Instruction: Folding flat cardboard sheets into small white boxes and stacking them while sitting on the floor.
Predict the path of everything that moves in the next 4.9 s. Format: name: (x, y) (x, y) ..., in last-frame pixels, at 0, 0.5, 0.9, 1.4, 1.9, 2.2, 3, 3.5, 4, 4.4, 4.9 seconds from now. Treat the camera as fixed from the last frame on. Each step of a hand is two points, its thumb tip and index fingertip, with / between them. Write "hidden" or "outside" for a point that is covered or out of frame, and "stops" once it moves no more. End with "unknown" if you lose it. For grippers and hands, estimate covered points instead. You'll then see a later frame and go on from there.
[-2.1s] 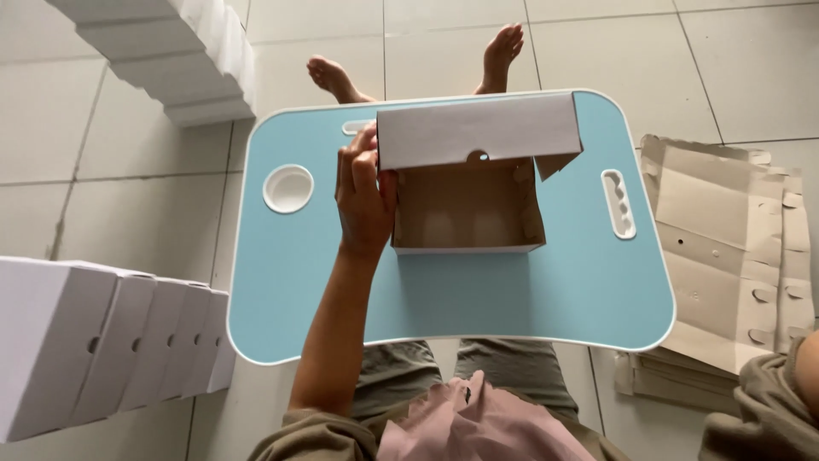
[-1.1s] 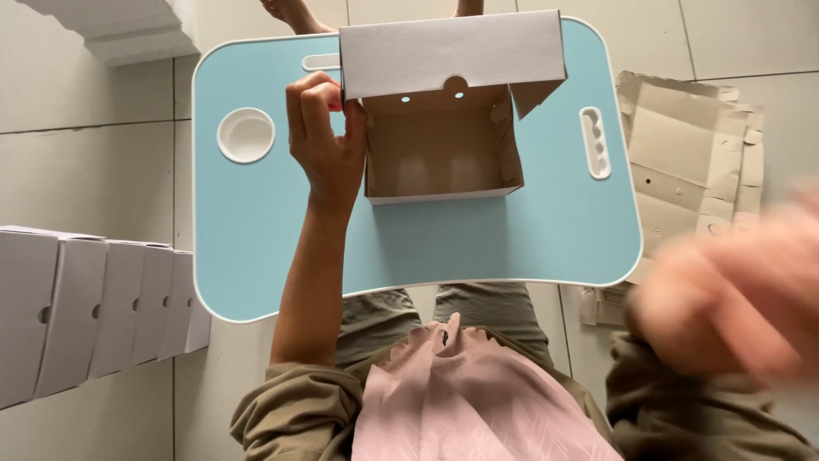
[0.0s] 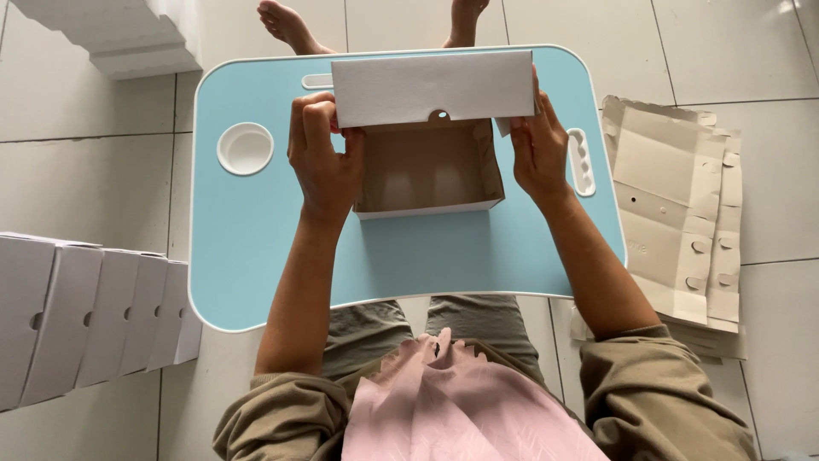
white cardboard box with lid: (431, 134) (440, 168) (428, 178) (417, 191) (408, 191) (409, 199) (413, 185) (410, 174) (359, 168) (90, 191) outside
left hand: (351, 115)/(342, 120) (358, 161)/(347, 168) (347, 187)/(359, 153) (334, 194)/(355, 182) (325, 214)/(312, 175) (351, 238)/(298, 202) (355, 247)/(337, 204) (385, 191)/(366, 148) (320, 194)/(278, 164) (108, 262)/outside outside
right hand: (515, 114)/(526, 79) (517, 156)/(540, 141) (500, 194)/(504, 161) (499, 211)/(490, 195) (482, 219)/(483, 195) (478, 223)/(479, 200) (492, 213)/(471, 198) (445, 202)/(454, 152) (409, 166)/(424, 130) (206, 154)/(192, 117) outside

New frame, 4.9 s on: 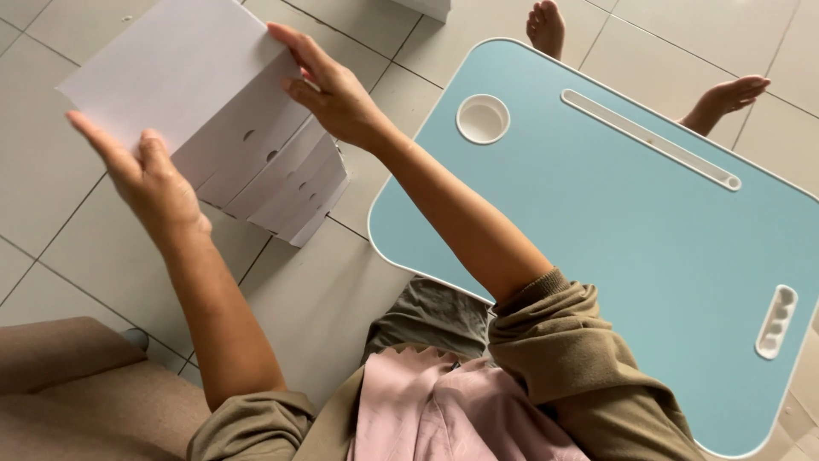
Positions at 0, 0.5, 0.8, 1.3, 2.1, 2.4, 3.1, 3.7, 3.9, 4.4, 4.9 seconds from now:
white cardboard box with lid: (192, 90) (331, 154) stops
flat die-cut cardboard sheet: (800, 410) (800, 410) (800, 410) (800, 410) (603, 164) (700, 182) (621, 229) (616, 221) (614, 219) (618, 236) (640, 239)
left hand: (146, 142)/(65, 117) (344, 138)/(324, 91) (392, 149)/(369, 113) (461, 129)/(439, 88) (444, 114)/(424, 81) (483, 117)/(475, 88) (488, 137)/(494, 94) (543, 303)/(558, 243) (551, 304)/(563, 245) (494, 341)/(545, 314) (547, 293)/(592, 287)
right hand: (282, 84)/(271, 27) (377, 124)/(383, 86) (415, 133)/(425, 102) (514, 110)/(526, 98) (599, 135)/(594, 141) (732, 101)/(723, 117) (543, 196)/(541, 174) (620, 302)/(655, 259) (583, 372)/(620, 299) (613, 394)/(628, 355) (649, 332)/(651, 313)

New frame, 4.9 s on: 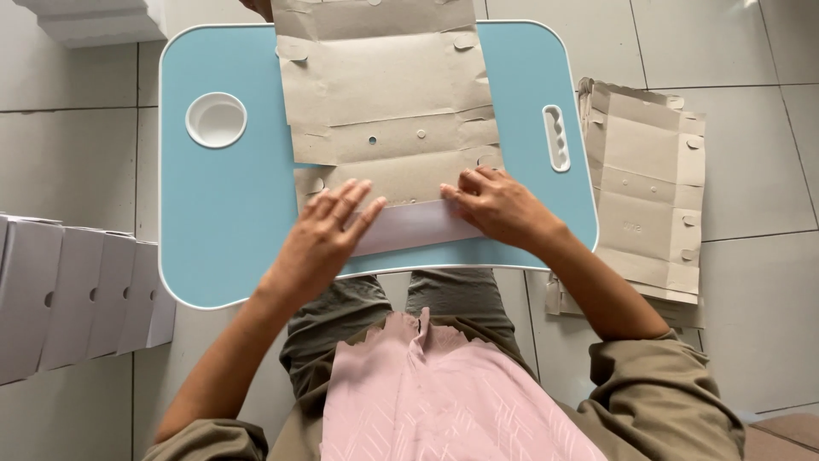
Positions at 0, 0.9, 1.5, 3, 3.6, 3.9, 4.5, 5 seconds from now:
flat die-cut cardboard sheet: (394, 138) (399, 136) (401, 163) (393, 116) (395, 130) (399, 130) (406, 126) (412, 126)
left hand: (355, 231)/(380, 203) (410, 288)/(408, 216) (331, 273)/(352, 257) (421, 172)/(422, 131) (412, 162)/(408, 126) (381, 123)/(364, 84) (385, 122)/(366, 82) (397, 101)/(385, 64)
right hand: (455, 209)/(446, 192) (411, 290)/(418, 216) (489, 261)/(482, 253) (415, 65)/(412, 28) (410, 93)/(410, 86) (413, 92)/(413, 82) (446, 89)/(454, 63) (453, 90)/(461, 62)

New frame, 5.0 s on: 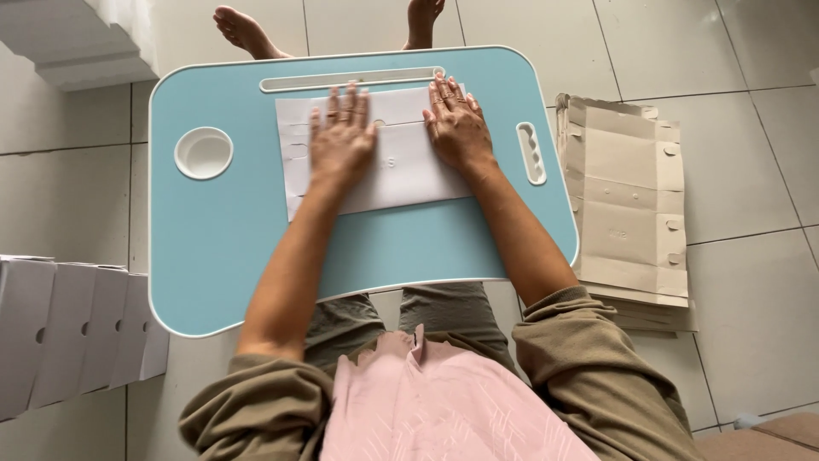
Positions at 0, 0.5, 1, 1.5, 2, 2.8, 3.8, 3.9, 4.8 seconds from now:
flat die-cut cardboard sheet: (386, 150) (386, 150) (385, 156) (382, 154) (377, 154) (379, 155) (375, 155) (374, 155) (360, 144)
left hand: (373, 126)/(360, 92) (328, 131)/(313, 97) (399, 141)/(388, 106) (341, 135)/(320, 100) (339, 135)/(317, 100) (340, 135)/(322, 98) (344, 173)/(329, 133) (343, 173)/(328, 133) (329, 160)/(322, 158)
right hand: (427, 112)/(434, 85) (343, 134)/(346, 101) (425, 115)/(443, 85) (403, 125)/(408, 91) (415, 113)/(428, 80) (425, 116)/(439, 83) (392, 137)/(397, 131) (386, 141)/(393, 131) (391, 159)/(404, 149)

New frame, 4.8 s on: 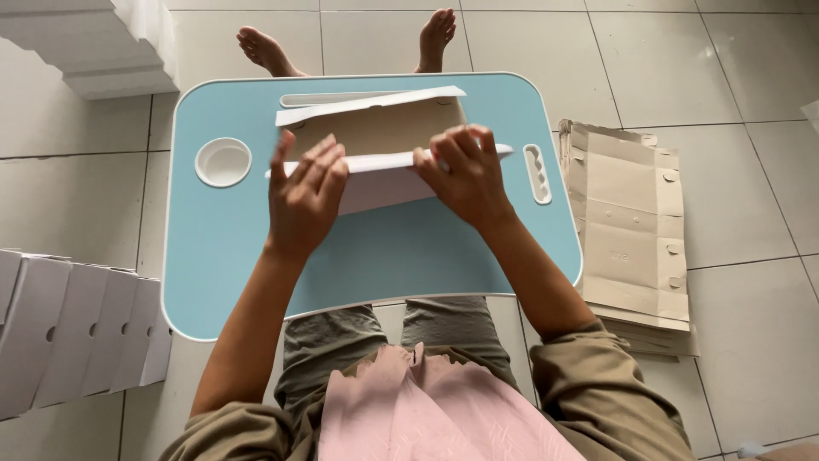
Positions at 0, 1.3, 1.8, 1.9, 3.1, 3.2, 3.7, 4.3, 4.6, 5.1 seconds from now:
flat die-cut cardboard sheet: (381, 151) (374, 139) (379, 140) (378, 144) (376, 137) (377, 137) (373, 142) (372, 142) (376, 139) (377, 169)
left hand: (351, 166)/(344, 163) (329, 239)/(310, 191) (308, 246)/(320, 242) (323, 247)/(326, 261) (428, 281)/(426, 236) (430, 281)/(428, 235) (302, 196)/(310, 153) (345, 169)/(334, 130) (401, 178)/(397, 141) (405, 217)/(405, 180)
right hand: (410, 166)/(422, 158) (454, 210)/(450, 170) (479, 222)/(476, 229) (464, 227)/(468, 239) (473, 163)/(462, 135) (454, 153)/(452, 123) (403, 161)/(415, 133) (402, 161)/(415, 131) (404, 163)/(415, 134) (460, 100)/(455, 83)

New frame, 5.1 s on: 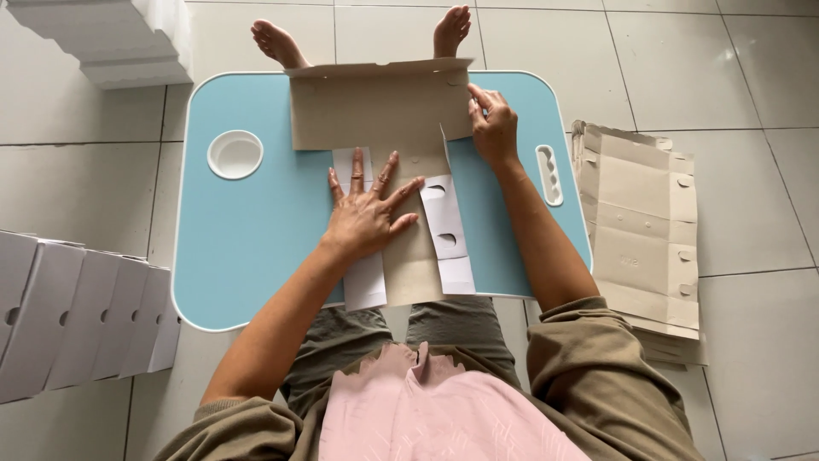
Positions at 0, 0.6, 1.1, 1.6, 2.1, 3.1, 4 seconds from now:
flat die-cut cardboard sheet: (390, 169) (388, 184) (392, 190) (393, 188) (389, 184) (393, 190) (396, 187)
left hand: (418, 217)/(418, 180) (423, 235)/(424, 198) (291, 122)/(275, 98) (349, 130)/(350, 123) (356, 128)/(309, 68) (383, 124)/(347, 83) (383, 118)/(345, 79)
right hand: (475, 102)/(470, 84) (412, 121)/(408, 95) (410, 121)/(407, 96) (411, 120)/(407, 94) (403, 109)/(453, 53) (409, 86)/(418, 69) (451, 217)/(449, 184)

